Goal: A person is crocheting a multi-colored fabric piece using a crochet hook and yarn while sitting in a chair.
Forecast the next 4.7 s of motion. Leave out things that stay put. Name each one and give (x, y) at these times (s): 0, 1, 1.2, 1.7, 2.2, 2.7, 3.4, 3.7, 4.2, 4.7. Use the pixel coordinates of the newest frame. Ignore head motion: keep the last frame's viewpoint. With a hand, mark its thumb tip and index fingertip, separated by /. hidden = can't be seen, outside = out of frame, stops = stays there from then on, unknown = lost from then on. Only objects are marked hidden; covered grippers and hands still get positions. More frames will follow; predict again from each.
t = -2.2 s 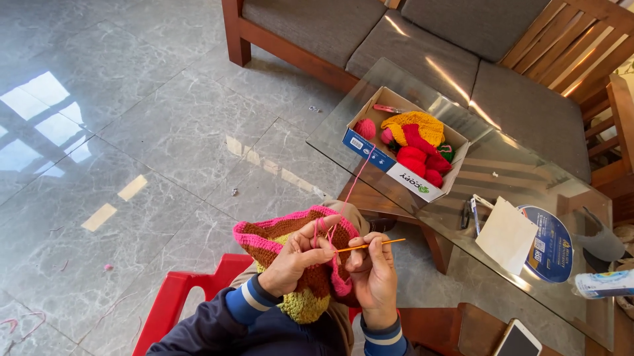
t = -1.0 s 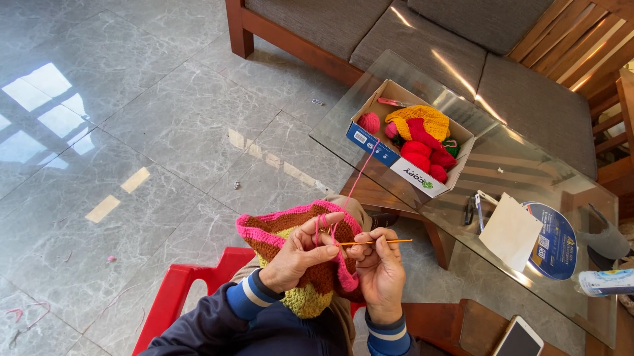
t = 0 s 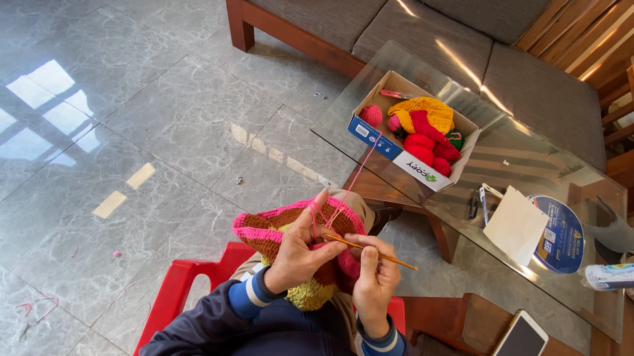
orange crochet hook: (371, 251) (354, 242) (371, 244) (376, 244) (369, 253) (380, 255) (372, 240) (370, 237) (373, 238) (415, 280)
pink, brown and yellow crocheted piece: (303, 249) (300, 248) (301, 248) (301, 249) (301, 249) (302, 251) (302, 251) (308, 256) (306, 253) (317, 228)
left hand: (343, 244)/(324, 190) (340, 252)/(343, 224) (341, 246)/(342, 245) (335, 249)/(332, 205) (340, 250)/(339, 213) (333, 250)/(339, 220) (338, 250)/(338, 208) (314, 226)/(316, 226) (334, 273)/(333, 198) (389, 273)/(389, 208)
right hand: (370, 247)/(356, 240) (365, 235)/(354, 237) (373, 241)/(361, 238) (377, 240)/(365, 238) (365, 252)/(360, 242) (381, 253)/(370, 247) (370, 236)/(359, 236) (371, 232)/(364, 237) (375, 232)/(366, 238) (412, 290)/(418, 286)

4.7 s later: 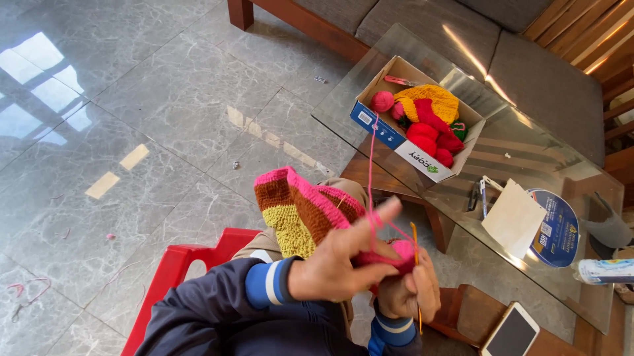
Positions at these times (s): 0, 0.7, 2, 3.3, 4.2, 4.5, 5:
orange crochet hook: (417, 275) (386, 229) (379, 245) (369, 256) (370, 256) (378, 267) (387, 267)
pink, brown and yellow crocheted piece: (319, 220) (316, 250) (312, 248) stops
left hand: (393, 268)/(395, 202) (340, 246)/(346, 203) (345, 243)/(342, 226) (343, 247)/(333, 182) (346, 244)/(346, 196) (337, 248)/(353, 203) (341, 249)/(352, 210)
right hand: (414, 285)/(420, 280) (392, 223)/(380, 228) (374, 238)/(365, 239) (362, 250)/(356, 241) (365, 253)/(362, 244) (374, 265)/(370, 254) (383, 264)/(376, 256)

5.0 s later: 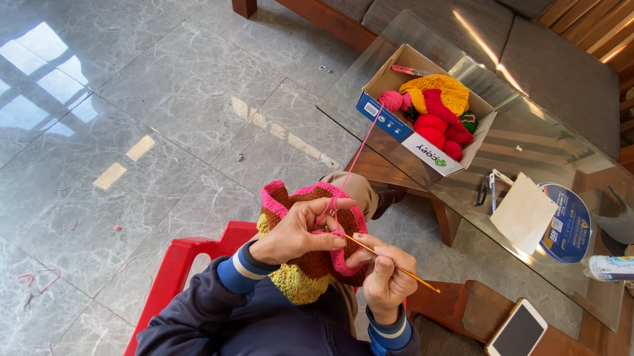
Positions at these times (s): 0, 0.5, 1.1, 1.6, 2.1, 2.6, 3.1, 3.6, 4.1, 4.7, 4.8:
orange crochet hook: (390, 262) (390, 246) (378, 233) (368, 242) (390, 233) (357, 255) (392, 249) (359, 243) (389, 258) (384, 244) (383, 244)
left hand: (344, 243)/(356, 203) (344, 242)/(354, 202) (307, 209)/(334, 201) (342, 246)/(332, 176) (334, 240)/(341, 189) (341, 232)/(338, 186) (335, 225)/(340, 193) (351, 236)/(339, 187) (331, 231)/(339, 206) (322, 206)/(303, 215) (322, 222)/(312, 238)
right hand: (387, 259)/(380, 250) (391, 246)/(381, 241) (382, 227)/(372, 232) (361, 246)/(359, 237) (394, 228)/(381, 230) (347, 249)/(350, 241) (394, 246)/(382, 243) (350, 236)/(352, 227) (383, 255)/(378, 244) (390, 239)/(378, 244) (389, 238)/(377, 244)

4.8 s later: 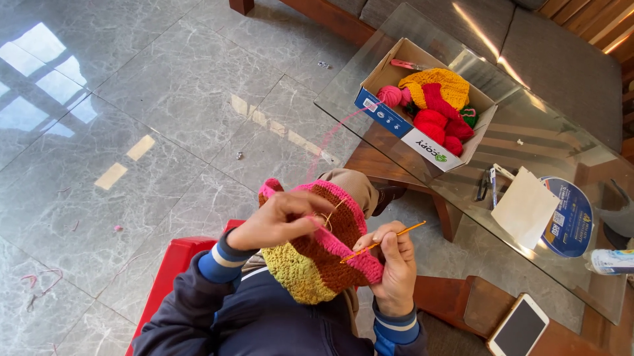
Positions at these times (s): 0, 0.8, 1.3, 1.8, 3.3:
orange crochet hook: (383, 241) (386, 251) (389, 251) (375, 232) (378, 257)
left hand: (322, 220)/(312, 236) (343, 234)/(337, 173) (323, 244)/(353, 203) (351, 234)/(349, 187) (324, 230)/(345, 196)
right hand: (390, 235)/(378, 242) (383, 250)/(380, 238) (393, 250)/(381, 247) (377, 228)/(367, 228) (374, 253)/(369, 245)

